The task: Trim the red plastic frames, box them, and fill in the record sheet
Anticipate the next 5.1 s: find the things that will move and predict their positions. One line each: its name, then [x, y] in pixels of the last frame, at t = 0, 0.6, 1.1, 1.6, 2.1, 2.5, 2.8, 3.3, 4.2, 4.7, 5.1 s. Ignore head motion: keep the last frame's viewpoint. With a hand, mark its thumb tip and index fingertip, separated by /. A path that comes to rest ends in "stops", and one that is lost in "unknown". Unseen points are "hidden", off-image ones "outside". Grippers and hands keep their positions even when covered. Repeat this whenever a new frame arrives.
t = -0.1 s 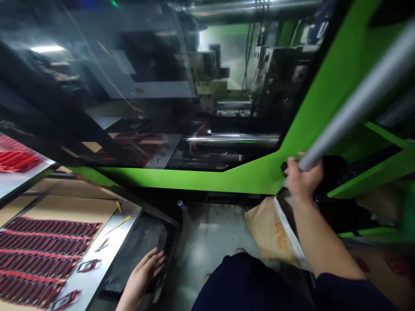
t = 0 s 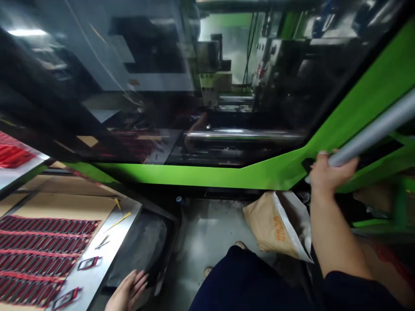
red and black plastic frame: [66, 299] [66, 299] [66, 299] outside outside outside outside outside outside outside outside
small yellow-handled nippers: [102, 243] [102, 243] [102, 243] [90, 246] outside outside outside outside outside outside outside
left hand: [137, 269]/[140, 260] outside [83, 295]/outside [41, 309]/outside outside outside outside outside outside outside outside

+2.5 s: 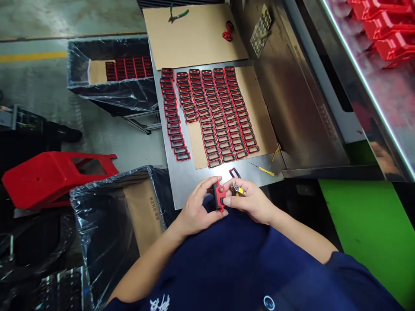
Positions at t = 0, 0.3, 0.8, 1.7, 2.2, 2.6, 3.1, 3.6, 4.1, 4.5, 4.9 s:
red and black plastic frame: [220, 197] [222, 197] [223, 198] [222, 192] [224, 194] [224, 195] [228, 196] [228, 198] [225, 195] [223, 193] [222, 186]
small yellow-handled nippers: [238, 189] [238, 188] [241, 189] [253, 187] [247, 187] [244, 187] [246, 189] [240, 189] [236, 191] [235, 189] [236, 186]
left hand: [226, 210]/[220, 179] [227, 210]/[223, 178] [226, 212]/[223, 180] [226, 207]/[217, 175] [222, 203]/[211, 170] [222, 204]/[209, 172] [219, 202]/[216, 188] [228, 209]/[208, 176] [225, 205]/[206, 175] [224, 203]/[203, 170] [223, 196]/[219, 171]
right hand: [222, 201]/[223, 193] [225, 193]/[225, 193] [226, 198]/[226, 198] [238, 192]/[235, 192] [233, 194]/[228, 188] [231, 196]/[231, 192] [230, 203]/[230, 188] [232, 192]/[226, 190] [231, 198]/[222, 193] [230, 195]/[223, 195] [220, 198]/[222, 183]

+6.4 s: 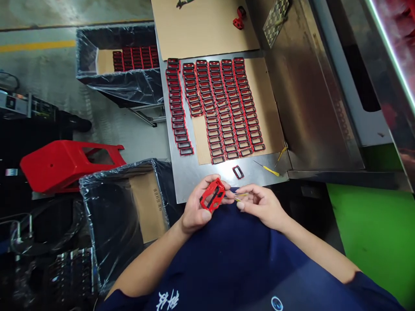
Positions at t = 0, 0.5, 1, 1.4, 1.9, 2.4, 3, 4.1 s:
red and black plastic frame: [212, 195] [229, 209] [228, 209] [228, 207] [229, 207] [229, 207] [211, 204] hidden
small yellow-handled nippers: [241, 198] [247, 213] [245, 214] [245, 214] [245, 213] [244, 214] [247, 189] [245, 184]
left hand: [212, 219]/[220, 180] [233, 220]/[236, 185] [233, 220]/[230, 184] [233, 220]/[231, 182] [234, 220]/[231, 183] [236, 228]/[230, 184] [220, 225]/[210, 187] unknown
right hand: [239, 207]/[238, 195] [245, 226]/[245, 224] [242, 227]/[242, 224] [241, 228]/[242, 223] [241, 227]/[243, 222] [241, 227]/[240, 224] [250, 186]/[245, 182] [229, 186]/[227, 195]

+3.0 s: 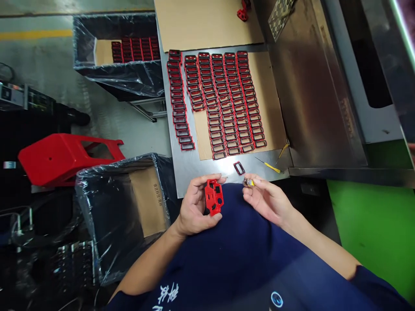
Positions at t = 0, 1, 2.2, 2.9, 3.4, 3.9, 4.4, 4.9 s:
red and black plastic frame: [214, 196] hidden [226, 190] [187, 153] stops
red and black plastic frame: [239, 168] [239, 168] [239, 168] [239, 168] [242, 165] [230, 172] [218, 198] [218, 212]
small yellow-handled nippers: [248, 183] [246, 178] [244, 185] [246, 178] [258, 182] [251, 183] [235, 204] [235, 218]
right hand: [252, 180]/[246, 176] [231, 180]/[229, 189] [233, 192]/[222, 191] [237, 179]/[234, 177] [256, 174]/[253, 176] [248, 177]/[246, 177] [233, 213]/[235, 206] [236, 226]/[236, 220]

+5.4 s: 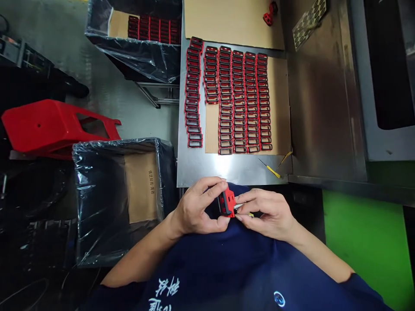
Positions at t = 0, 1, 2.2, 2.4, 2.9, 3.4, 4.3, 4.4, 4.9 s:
red and black plastic frame: [226, 203] outside hidden hidden hidden hidden hidden hidden hidden
small yellow-handled nippers: [243, 211] [198, 237] outside outside outside outside outside outside outside
left hand: [223, 210]/[231, 184] [194, 250]/[163, 242] outside outside outside outside outside outside outside
right hand: [238, 215]/[240, 216] [202, 249]/[196, 250] outside outside outside outside outside outside outside

